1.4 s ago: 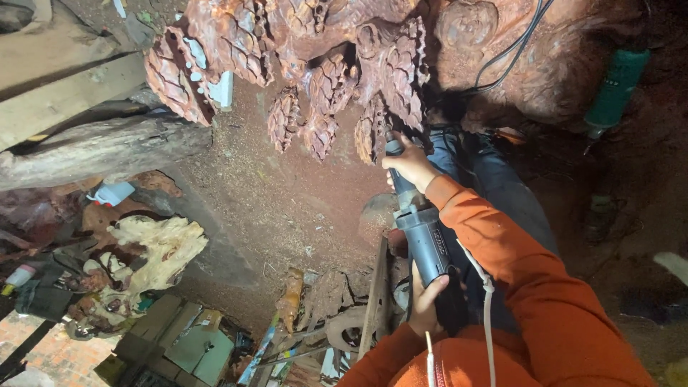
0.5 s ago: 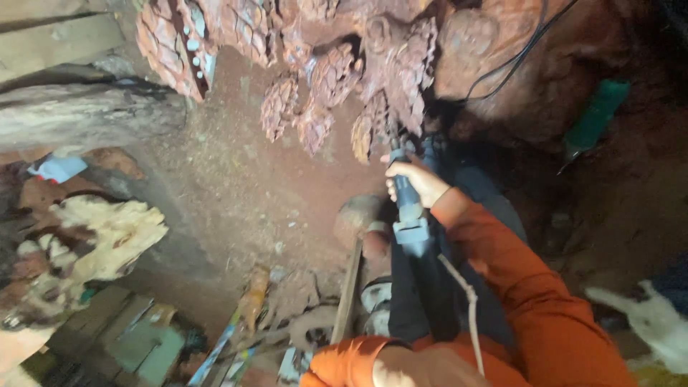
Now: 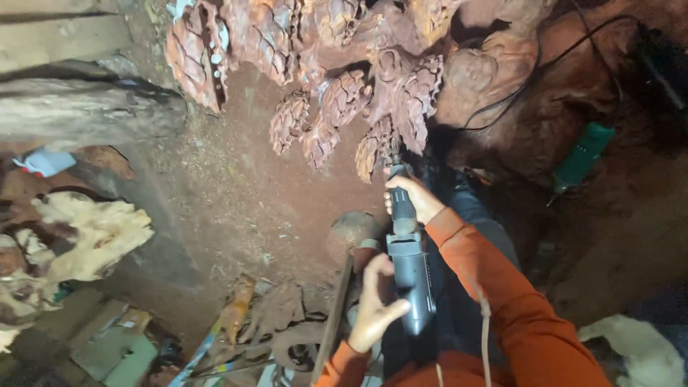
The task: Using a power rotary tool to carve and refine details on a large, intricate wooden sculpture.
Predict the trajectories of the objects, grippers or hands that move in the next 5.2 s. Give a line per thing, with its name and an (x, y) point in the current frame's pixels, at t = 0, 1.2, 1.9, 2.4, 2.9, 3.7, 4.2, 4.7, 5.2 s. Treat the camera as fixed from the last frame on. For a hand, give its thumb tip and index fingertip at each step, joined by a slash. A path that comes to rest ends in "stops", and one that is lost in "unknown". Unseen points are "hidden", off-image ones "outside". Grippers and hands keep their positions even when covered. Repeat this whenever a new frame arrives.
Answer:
dark gray rotary grinder: (406, 252) (406, 252) (407, 250) (412, 238) (438, 222) (444, 213) (449, 215) (411, 227) (386, 252)
left hand: (407, 306)/(389, 259) (424, 311)/(416, 282) (420, 308)/(417, 280) (434, 293)/(449, 293) (478, 261)/(496, 261) (474, 249)/(499, 253) (478, 251)/(505, 254) (418, 274)/(440, 273) (386, 317)/(399, 311)
right hand: (392, 185)/(384, 170) (387, 183)/(386, 168) (387, 180)/(388, 177) (386, 171)/(384, 176) (392, 166)/(396, 175) (398, 164)/(405, 172) (402, 163)/(401, 172) (388, 161)/(386, 167) (381, 182)/(382, 182)

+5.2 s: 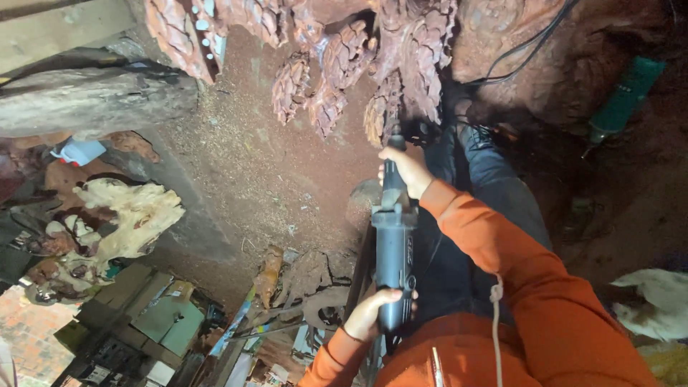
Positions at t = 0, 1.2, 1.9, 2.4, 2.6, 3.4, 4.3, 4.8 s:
dark gray rotary grinder: (393, 228) (390, 216) (408, 213) (423, 223) (430, 216) (435, 213) (451, 208) (450, 205)
left hand: (396, 294)/(410, 287) (400, 279)/(404, 283) (431, 272)/(433, 269) (443, 293)/(427, 272) (456, 276)/(443, 256) (473, 263)/(479, 262) (503, 251)/(480, 245) (501, 247)/(480, 239)
right hand: (384, 155)/(386, 154) (387, 145)/(382, 150) (388, 141)/(384, 147) (405, 150)/(405, 148) (408, 145)/(408, 135) (395, 146)/(396, 140) (407, 146)/(406, 144) (407, 144)/(407, 141)

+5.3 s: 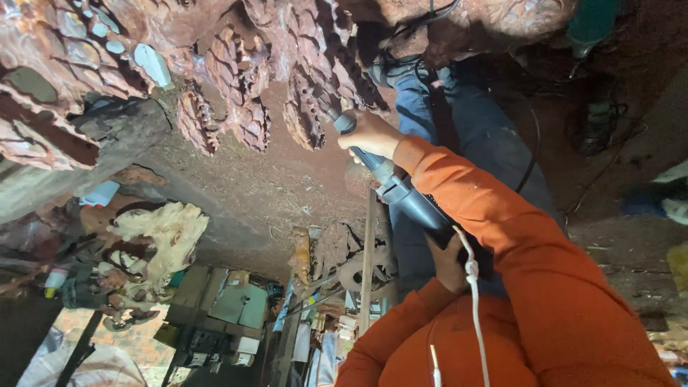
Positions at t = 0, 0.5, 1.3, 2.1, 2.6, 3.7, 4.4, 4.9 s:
dark gray rotary grinder: (401, 196) (392, 197) (393, 200) (388, 195) (388, 195) (383, 195) (387, 195) (383, 204)
left hand: (467, 241)/(448, 223) (450, 241)/(431, 224) (448, 247)/(430, 231) (448, 243)/(427, 222) (441, 239)/(422, 221) (437, 255)/(425, 233) (442, 255)/(416, 222) (438, 253)/(415, 229)
right hand: (339, 145)/(337, 132) (332, 142)/(337, 129) (337, 146)/(336, 132) (329, 137)/(336, 127) (322, 138)/(332, 134) (320, 139)/(324, 141) (322, 141)/(331, 133) (323, 141)/(334, 128)

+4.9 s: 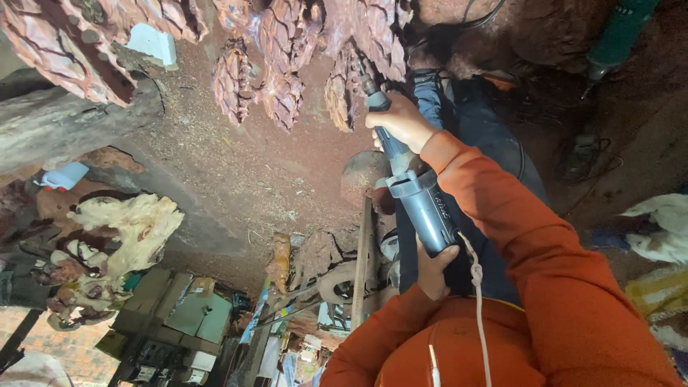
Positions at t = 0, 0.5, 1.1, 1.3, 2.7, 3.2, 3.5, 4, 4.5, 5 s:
dark gray rotary grinder: (414, 191) (415, 192) (410, 192) (409, 192) (395, 200) (397, 202) (389, 201) (366, 189) (364, 167) (379, 171)
left hand: (469, 244)/(440, 221) (466, 250)/(445, 231) (455, 247)/(418, 219) (465, 247)/(429, 220) (427, 257)/(411, 236) (434, 259)/(413, 241) (422, 274)/(412, 245) (387, 275)/(377, 256) (391, 255)/(361, 240) (418, 249)/(399, 239)
right hand: (360, 120)/(368, 112) (358, 124)/(368, 112) (362, 121)/(366, 114) (358, 123)/(362, 115) (357, 128)/(363, 114) (352, 129)/(358, 116) (356, 122)/(358, 119) (356, 100)/(349, 107) (363, 84)/(356, 89) (363, 85)/(357, 92)

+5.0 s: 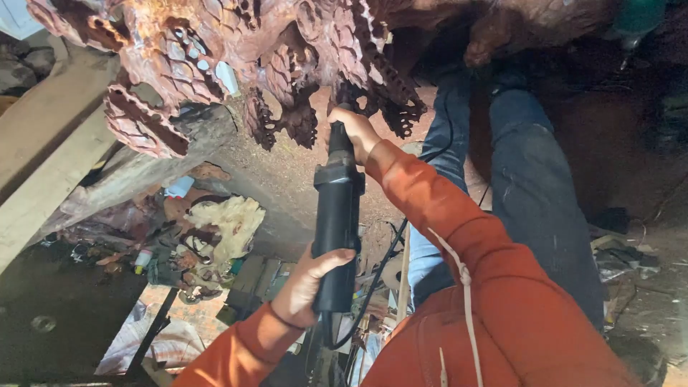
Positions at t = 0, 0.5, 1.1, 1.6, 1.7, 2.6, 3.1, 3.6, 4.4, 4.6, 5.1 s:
dark gray rotary grinder: (339, 190) (355, 205) (396, 189) (400, 183) (402, 183) (404, 180) (404, 180) (400, 185) (399, 193) stops
left hand: (346, 257)/(345, 247) (373, 274)/(385, 276) (431, 243)/(417, 227) (445, 222)/(426, 212) (450, 226)/(429, 213) (454, 215)/(429, 204) (460, 210)/(431, 196) (454, 228)/(429, 211) (446, 237)/(427, 216) (444, 232)/(428, 216) (449, 239)/(428, 218)
right hand: (333, 117)/(331, 121) (333, 136)/(333, 136) (350, 130)/(357, 124) (345, 127)/(355, 120) (352, 129)/(358, 118) (351, 131)/(356, 115) (349, 133)/(355, 119) (347, 140)/(351, 123) (350, 145)/(352, 123) (346, 146)/(347, 127) (346, 148)/(348, 133)

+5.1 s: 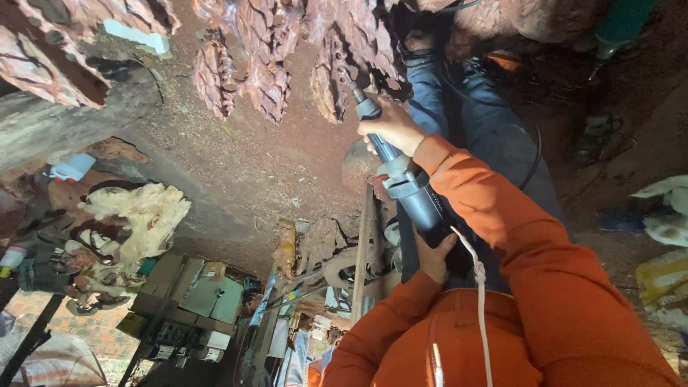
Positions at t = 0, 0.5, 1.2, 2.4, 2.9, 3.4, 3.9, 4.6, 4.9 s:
dark gray rotary grinder: (407, 188) (403, 189) (400, 193) (350, 207) (350, 204) (351, 204) (350, 201) (471, 216) (534, 212)
left hand: (457, 238)/(428, 215) (449, 241)/(419, 217) (454, 249)/(424, 230) (371, 282)/(354, 254) (374, 283)/(371, 268) (375, 276)/(368, 258) (379, 271)/(358, 258) (414, 320)/(419, 276) (428, 294)/(438, 260)
right hand: (354, 131)/(354, 114) (354, 133)/(355, 115) (350, 131)/(355, 120) (330, 127)/(332, 124) (331, 119)/(329, 124) (330, 123)/(330, 125) (322, 123)/(328, 122) (501, 135)/(496, 133) (605, 141)/(595, 134)

